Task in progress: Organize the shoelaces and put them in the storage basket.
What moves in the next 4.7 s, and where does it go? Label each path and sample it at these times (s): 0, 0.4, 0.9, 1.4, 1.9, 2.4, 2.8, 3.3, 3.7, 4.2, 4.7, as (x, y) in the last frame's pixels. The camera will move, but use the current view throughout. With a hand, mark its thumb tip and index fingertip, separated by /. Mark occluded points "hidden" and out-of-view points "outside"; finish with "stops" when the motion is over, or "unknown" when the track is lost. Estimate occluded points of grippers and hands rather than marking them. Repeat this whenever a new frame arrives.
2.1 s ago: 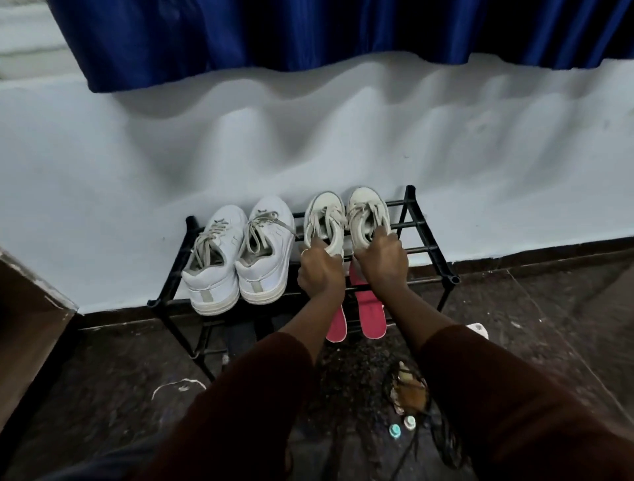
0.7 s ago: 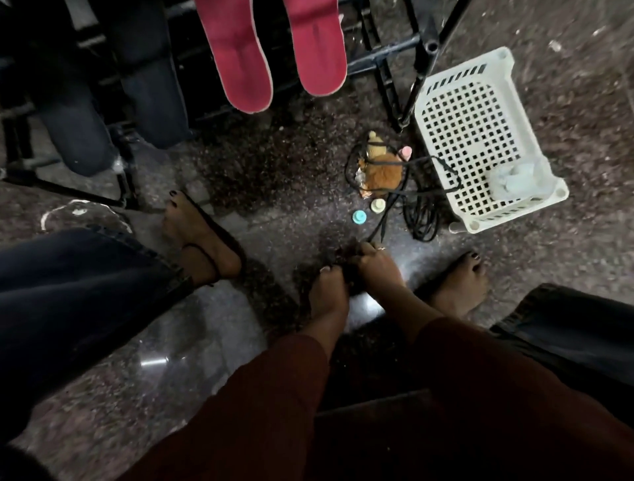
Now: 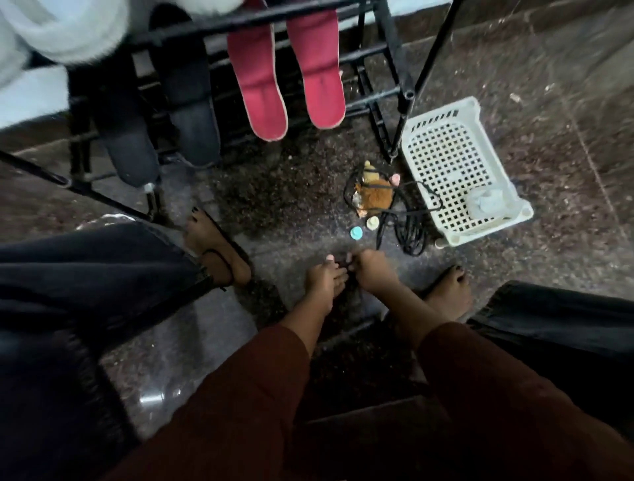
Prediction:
black shoelace: (379, 233) (354, 213) (456, 105) (401, 60) (395, 52) (380, 73) (374, 72) (384, 69) (384, 75) (377, 62) (362, 83)
left hand: (332, 257)/(343, 266) (325, 192)/(330, 189) (299, 26)/(320, 38) (370, 58)/(371, 90) (350, 58)/(359, 55) (345, 97)/(341, 113) (345, 72)/(351, 56) (376, 87)/(385, 71) (349, 90)/(347, 110) (351, 77)/(359, 64) (310, 110)/(301, 132)
right hand: (357, 263)/(356, 260) (358, 214)/(350, 224) (427, 93)/(463, 123) (408, 63)/(413, 58) (419, 57)/(413, 57) (417, 70)/(402, 77) (403, 82)/(385, 80) (405, 84)/(396, 80) (413, 77)/(407, 81) (398, 70)/(391, 56) (431, 71)/(428, 69)

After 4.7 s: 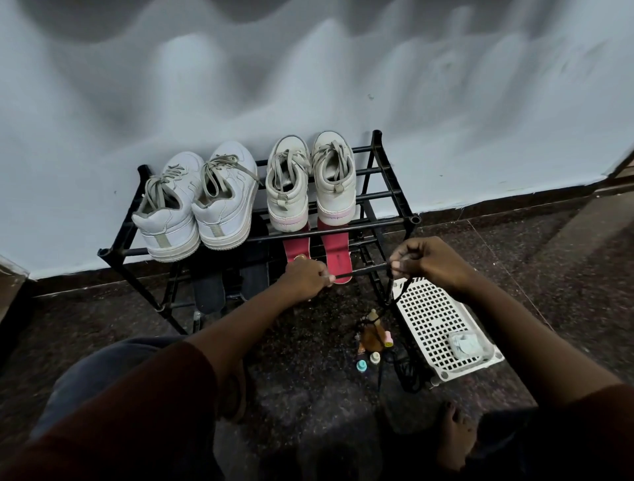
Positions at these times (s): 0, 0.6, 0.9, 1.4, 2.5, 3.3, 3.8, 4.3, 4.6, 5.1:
left hand: (334, 277)/(328, 287) (361, 274)/(360, 277) (339, 281)/(337, 283) (363, 273)/(365, 274) (356, 279)/(350, 285) (360, 274)/(355, 278) (366, 269)/(369, 266) (348, 277)/(344, 283) (352, 271)/(354, 268) (354, 272)/(351, 279)
right hand: (395, 266)/(393, 266) (376, 271)/(370, 269) (385, 270)/(382, 273) (379, 268)/(373, 266) (381, 270)/(378, 270) (384, 271)/(379, 270) (380, 270)/(374, 269) (388, 268)/(383, 266) (388, 264)/(382, 262) (387, 268)/(378, 269)

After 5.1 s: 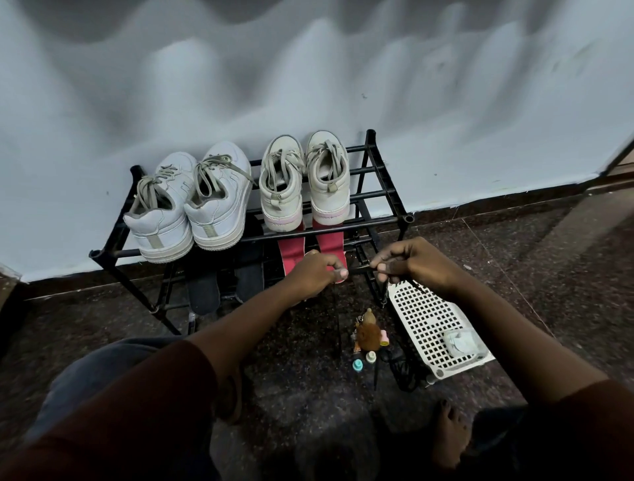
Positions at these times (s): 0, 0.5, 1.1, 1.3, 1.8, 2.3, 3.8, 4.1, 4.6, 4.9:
black shoelace: (359, 270) (362, 271) (355, 262) (364, 252) (366, 254) (362, 254) (369, 269) (364, 255) (365, 260) (371, 273)
left hand: (348, 272)/(345, 278) (363, 269)/(361, 276) (341, 247)/(339, 230) (346, 239)/(345, 232) (362, 241)/(364, 239) (357, 241)/(361, 235) (363, 252)/(370, 262) (352, 247)/(352, 267) (346, 258)/(345, 248) (365, 264)/(365, 274)
right hand: (380, 267)/(372, 268) (373, 266)/(364, 266) (373, 262)/(364, 257) (369, 251)/(363, 242) (369, 248)/(368, 240) (362, 245)/(360, 239) (366, 258)/(359, 256) (372, 254)/(366, 252) (383, 259)/(380, 267) (365, 266)/(363, 268)

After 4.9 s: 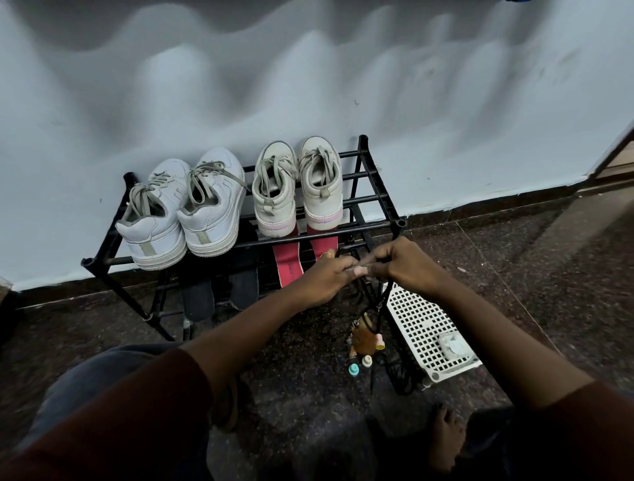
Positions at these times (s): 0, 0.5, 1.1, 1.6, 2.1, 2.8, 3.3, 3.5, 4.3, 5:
black shoelace: (365, 278) (353, 272) (358, 280) (355, 275) (353, 279) (357, 274) (357, 272) (352, 280) (350, 272) (352, 269)
left hand: (359, 268)/(359, 279) (323, 272)/(321, 289) (354, 274)/(355, 290) (329, 283)/(330, 299) (353, 271)/(354, 289) (348, 273)/(354, 269) (343, 266)/(345, 281) (328, 256)/(320, 224) (351, 257)/(364, 252) (352, 246)/(362, 251)
right hand: (358, 270)/(356, 273) (380, 264)/(372, 266) (364, 272)/(353, 265) (377, 268)/(377, 273) (358, 273)/(350, 271) (366, 262)/(358, 260) (376, 259)/(370, 256) (375, 258)/(368, 255) (356, 259)/(353, 248) (363, 245)/(353, 243)

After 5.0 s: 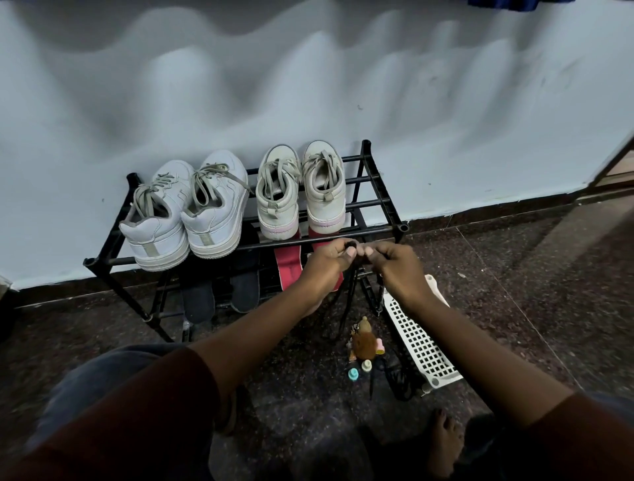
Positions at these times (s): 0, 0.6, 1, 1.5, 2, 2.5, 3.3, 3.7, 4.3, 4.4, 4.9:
black shoelace: (355, 273) (352, 295) (336, 267) (375, 286) (359, 280) (356, 277) (348, 282) (352, 292) (392, 285) (398, 287) (439, 309)
left hand: (354, 251)/(365, 255) (341, 231)/(350, 237) (294, 232)/(303, 228) (353, 269)/(343, 278) (341, 283)/(331, 266) (345, 277)/(336, 283) (345, 250)/(355, 259) (350, 251)/(361, 258) (392, 243)/(397, 247) (397, 245)/(401, 250) (433, 278)/(437, 294)
right hand: (366, 249)/(356, 247) (347, 256)/(338, 269) (357, 277)/(346, 282) (359, 268)/(360, 266) (377, 280)/(365, 284) (371, 286)/(362, 280) (356, 278)/(351, 276) (353, 268)/(365, 244) (387, 249)/(390, 262) (386, 256)/(381, 278) (447, 324)/(446, 321)

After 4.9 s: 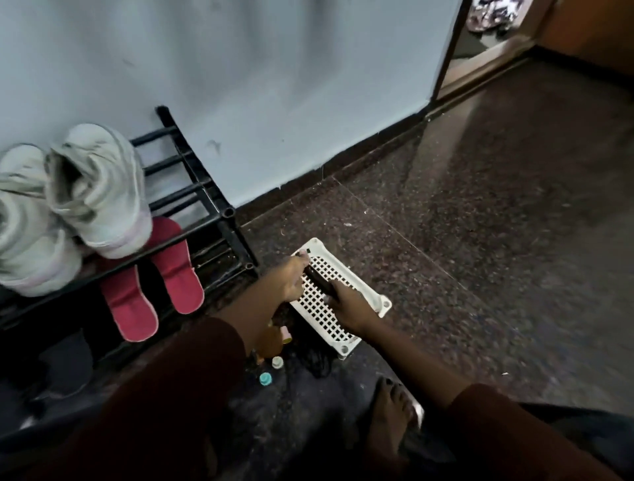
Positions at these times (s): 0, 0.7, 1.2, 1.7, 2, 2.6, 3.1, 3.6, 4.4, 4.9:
black shoelace: (314, 360) (314, 360) (314, 360) (314, 360) (309, 358) (273, 379) (201, 326) (180, 293) (220, 280) (214, 264)
left hand: (305, 249)/(316, 263) (323, 263)/(316, 260) (294, 289)/(296, 286) (294, 394)/(288, 395) (285, 387)/(286, 392) (258, 366)/(263, 359) (159, 314)/(162, 308) (57, 267)/(56, 250) (175, 248)/(192, 275) (112, 301)/(132, 332)
right hand: (327, 297)/(327, 292) (340, 277)/(341, 278) (341, 322)/(338, 316) (298, 398)/(297, 395) (291, 391)/(287, 384) (272, 381)/(269, 383) (183, 330)/(171, 361) (191, 298)/(182, 330) (161, 258)/(172, 276) (234, 247)/(230, 256)

